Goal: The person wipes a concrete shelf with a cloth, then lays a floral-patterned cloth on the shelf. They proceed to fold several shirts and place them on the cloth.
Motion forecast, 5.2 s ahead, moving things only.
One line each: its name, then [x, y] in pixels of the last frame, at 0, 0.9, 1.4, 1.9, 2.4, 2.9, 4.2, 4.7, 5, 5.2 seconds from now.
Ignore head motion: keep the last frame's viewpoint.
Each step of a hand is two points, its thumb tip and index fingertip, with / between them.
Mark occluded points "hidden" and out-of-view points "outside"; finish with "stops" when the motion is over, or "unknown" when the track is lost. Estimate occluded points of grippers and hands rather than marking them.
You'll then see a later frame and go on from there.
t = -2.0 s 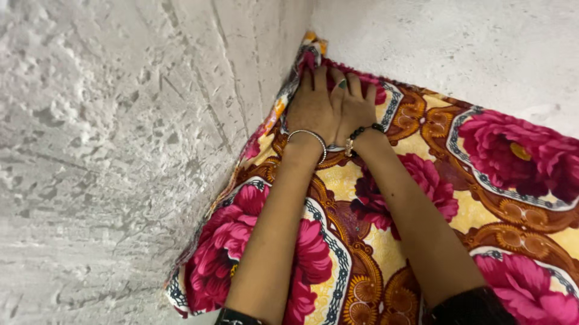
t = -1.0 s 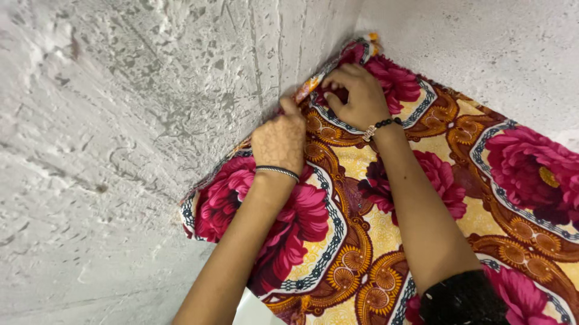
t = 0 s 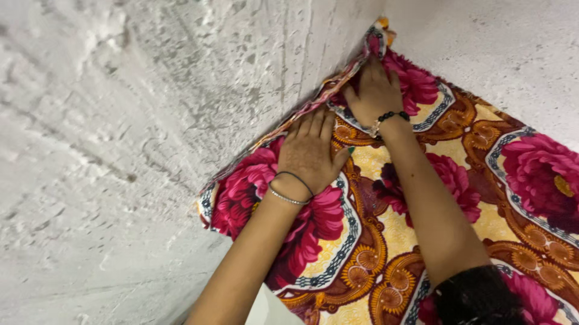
floral-patterned cloth: [479, 226] [464, 266] outside outside outside outside outside [572, 312] [535, 288] [485, 267]
left hand: [348, 150]/[326, 108] [225, 256]/[209, 244] [237, 280]/[231, 259] [328, 213]/[327, 188] [326, 225]/[329, 190] outside/[466, 280] outside outside outside outside
right hand: [345, 87]/[366, 58] [271, 236]/[272, 196] [275, 243]/[274, 210] [266, 290]/[274, 247] outside outside outside outside outside outside

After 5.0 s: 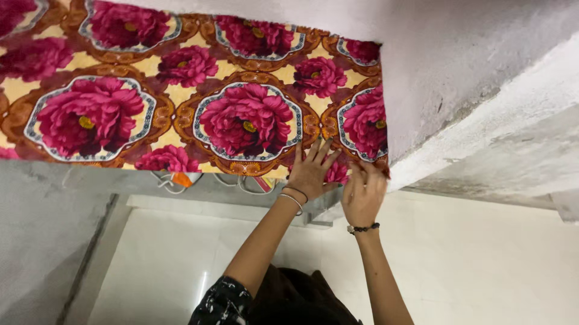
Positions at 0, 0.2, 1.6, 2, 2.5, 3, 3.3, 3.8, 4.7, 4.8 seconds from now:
floral-patterned cloth: [145, 90] [153, 75] stops
pale pink tie-dye shirt: hidden hidden outside outside outside outside outside outside [295, 140] [317, 116]
left hand: [338, 187]/[337, 150] [330, 189]/[324, 151] outside outside outside outside outside outside [225, 97]/[218, 76] [264, 56]/[242, 35]
right hand: [354, 176]/[356, 161] [335, 182]/[343, 163] outside outside outside outside outside outside [378, 131]/[368, 113] [385, 129]/[379, 109]

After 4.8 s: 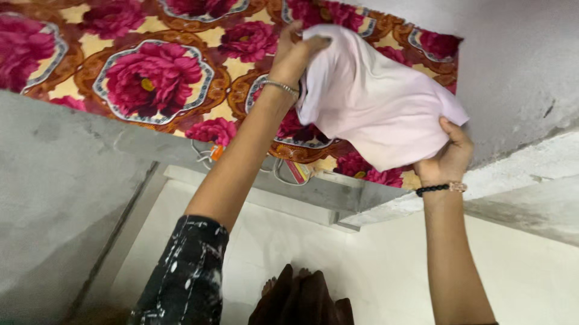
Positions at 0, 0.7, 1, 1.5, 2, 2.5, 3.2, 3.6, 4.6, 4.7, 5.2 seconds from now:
pale pink tie-dye shirt: [375, 99] [404, 76] [411, 60] [405, 59] [404, 59] [409, 58] [406, 63] [403, 64] [409, 57] [410, 48] [402, 52]
left hand: [325, 41]/[304, 22] [423, 44]/[458, 17] [405, 33]/outside outside outside [420, 7]/outside [419, 7]/outside [419, 9]/[419, 1] [413, 51]/[421, 32] [398, 89]/[398, 66] [384, 117]/[373, 99]
right hand: [442, 121]/[436, 102] [439, 54]/[480, 20] [455, 0]/outside [452, 0]/outside [439, 1]/outside [441, 1]/outside [432, 3]/outside [428, 6]/outside [425, 57]/[433, 39] [421, 89]/[430, 72] [420, 97]/[424, 93]

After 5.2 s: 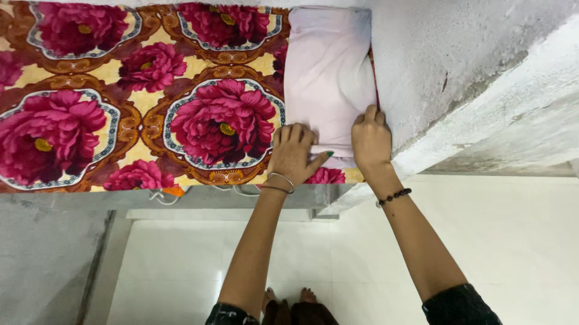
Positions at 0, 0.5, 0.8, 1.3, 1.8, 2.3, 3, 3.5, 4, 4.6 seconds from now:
pale pink tie-dye shirt: [330, 86] [318, 106] [239, 178] stops
left hand: [327, 156]/[312, 138] [315, 174]/[307, 157] [308, 222]/[300, 184] [234, 301]/[210, 276] outside outside outside outside outside outside
right hand: [363, 123]/[366, 117] [348, 169]/[351, 147] [340, 195]/[344, 171] [244, 291]/[233, 264] outside outside outside outside outside outside

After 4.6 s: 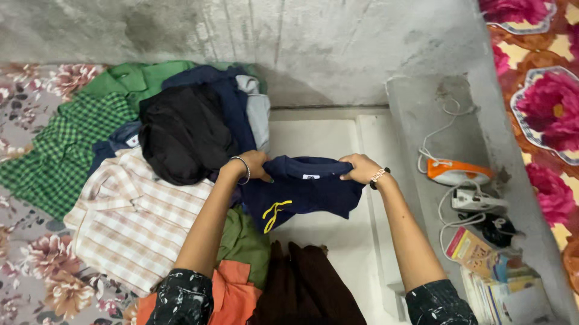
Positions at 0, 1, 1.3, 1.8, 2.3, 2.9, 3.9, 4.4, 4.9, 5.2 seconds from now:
navy T-shirt with Focus lettering: [303, 190] outside outside outside outside outside outside outside outside outside
left hand: [268, 183]/[271, 169] [497, 146]/[504, 131] outside outside unknown
right hand: [341, 179]/[338, 171] outside outside outside outside outside outside outside outside outside

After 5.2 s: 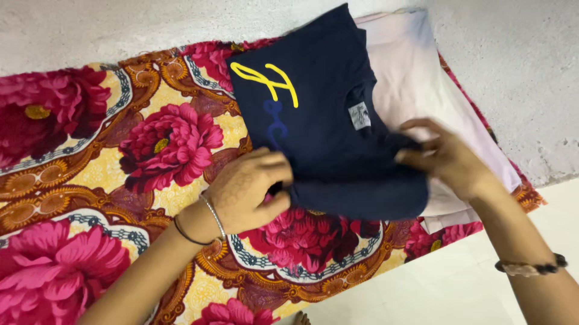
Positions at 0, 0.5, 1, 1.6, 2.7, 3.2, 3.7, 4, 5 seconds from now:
navy T-shirt with Focus lettering: [326, 122] [329, 126] [324, 130] [330, 146] [302, 167] [278, 195] [226, 218] [226, 218] hidden
left hand: [286, 192]/[283, 182] [245, 47]/[226, 36] [241, 46]/[229, 31] [291, 76]/[286, 41] [261, 297]/[271, 273] outside outside outside unknown
right hand: [404, 153]/[408, 124] [349, 7]/[363, 2] [335, 13]/outside [306, 102]/[302, 66] [387, 286]/[380, 267] [362, 299]/[363, 298] outside outside unknown

